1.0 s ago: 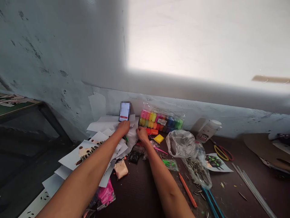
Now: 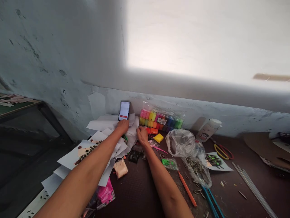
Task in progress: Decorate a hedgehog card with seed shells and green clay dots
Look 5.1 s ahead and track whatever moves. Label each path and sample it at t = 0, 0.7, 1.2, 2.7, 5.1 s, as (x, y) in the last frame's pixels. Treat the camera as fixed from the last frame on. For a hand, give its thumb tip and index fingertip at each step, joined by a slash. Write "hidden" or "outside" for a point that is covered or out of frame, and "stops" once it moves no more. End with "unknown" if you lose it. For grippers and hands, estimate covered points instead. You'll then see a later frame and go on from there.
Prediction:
right hand: (138, 129)/(136, 131) (136, 126)/(135, 129) (137, 127)/(136, 130) (143, 128)/(141, 130) (148, 125)/(148, 131)

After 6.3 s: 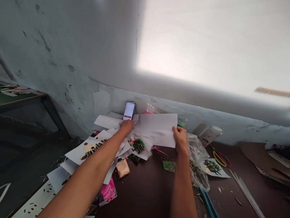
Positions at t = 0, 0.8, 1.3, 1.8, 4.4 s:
blank white paper sheet: (155, 130) (172, 126) (165, 159) (156, 204) outside
small hedgehog card with green dots: (138, 145) (138, 145) (138, 145) (138, 145) (138, 130)
left hand: (134, 128)/(132, 125) (129, 129)/(131, 125) (143, 125)/(147, 131) (130, 171)/(132, 164) (141, 168)/(147, 165)
right hand: (172, 127)/(169, 131) (190, 130)/(186, 135) (188, 160)/(184, 159) (184, 189)/(183, 187) (146, 131)/(147, 130)

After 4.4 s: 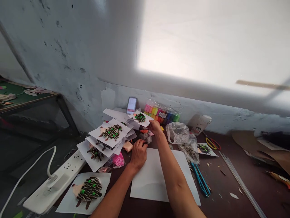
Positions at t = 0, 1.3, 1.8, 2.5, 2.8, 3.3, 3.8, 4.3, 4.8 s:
small hedgehog card with green dots: (140, 118) (120, 119) stops
green clay packet: (166, 147) (166, 147) (166, 147) (166, 147) (166, 147) (164, 138) hidden hidden hidden
black clay packet: (138, 142) (138, 142) (138, 142) (138, 142) (140, 139) (144, 135) (145, 129) hidden hidden
brown clay in clear wrapper: (146, 138) (146, 138) (146, 138) (146, 138) (147, 135) (147, 130) (148, 126) (145, 126) (145, 126)
pink plastic clay tool: (159, 138) (159, 138) (159, 138) (159, 138) (159, 138) (157, 137) (155, 131) hidden hidden
left hand: (143, 148)/(148, 146) (143, 148)/(147, 146) (143, 147)/(147, 147) (146, 151)/(147, 146) (148, 145)/(148, 140) (151, 142)/(152, 140) (148, 133)/(149, 130) (150, 150)/(148, 141) (146, 147)/(144, 139)
right hand: (147, 120)/(148, 119) (135, 121)/(133, 122) (153, 139)/(149, 139) (148, 165)/(149, 155) (157, 158)/(156, 156) (159, 145)/(155, 143) (160, 138)/(157, 137) (155, 160)/(154, 153) (151, 164)/(153, 153)

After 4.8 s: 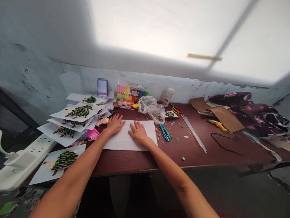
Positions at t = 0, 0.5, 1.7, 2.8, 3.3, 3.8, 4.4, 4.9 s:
blank white paper sheet: (131, 135) (130, 134) (131, 124) (132, 123) (127, 129) (127, 133) (132, 135) (133, 133)
left hand: (123, 121)/(121, 116) (126, 124)/(126, 119) (113, 115)/(111, 116) (113, 115)/(121, 111) (113, 105)/(118, 101) (135, 134)/(131, 126) (137, 134)/(134, 127) (128, 130)/(127, 123)
right hand: (128, 131)/(130, 123) (138, 124)/(138, 118) (146, 116)/(148, 109) (144, 131)/(142, 132) (134, 139)/(135, 139) (152, 124)/(152, 126) (137, 130)/(133, 128) (131, 147)/(130, 137)

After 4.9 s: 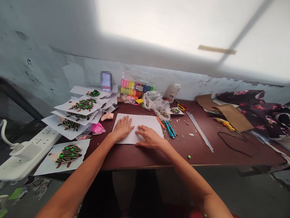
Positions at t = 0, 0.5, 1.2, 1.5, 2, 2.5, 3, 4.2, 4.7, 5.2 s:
blank white paper sheet: (137, 129) (137, 125) (135, 123) (134, 122) (134, 122) stops
peach clay packet: (107, 117) (107, 117) (107, 117) (107, 117) (107, 117) (107, 117) (104, 116) (109, 107) (121, 98) (121, 101)
left hand: (132, 126)/(131, 119) (129, 134)/(126, 134) (118, 120)/(118, 120) (129, 117)/(131, 113) (135, 125)/(134, 119) (132, 123)/(131, 118) (120, 119)/(120, 114) (115, 113)/(118, 112) (132, 109)/(132, 104) (132, 123)/(130, 117)
right hand: (136, 143)/(135, 133) (141, 130)/(140, 131) (153, 122)/(152, 124) (154, 122)/(154, 123) (154, 122)/(156, 118) (137, 129)/(137, 122) stops

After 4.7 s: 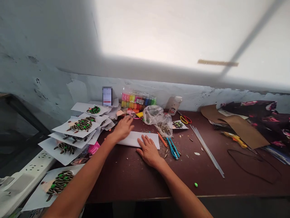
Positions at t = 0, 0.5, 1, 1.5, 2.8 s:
left hand: (131, 125)/(132, 119) (132, 140)/(130, 132) (132, 141)/(130, 133) (130, 140)/(130, 133) (123, 140)/(121, 132)

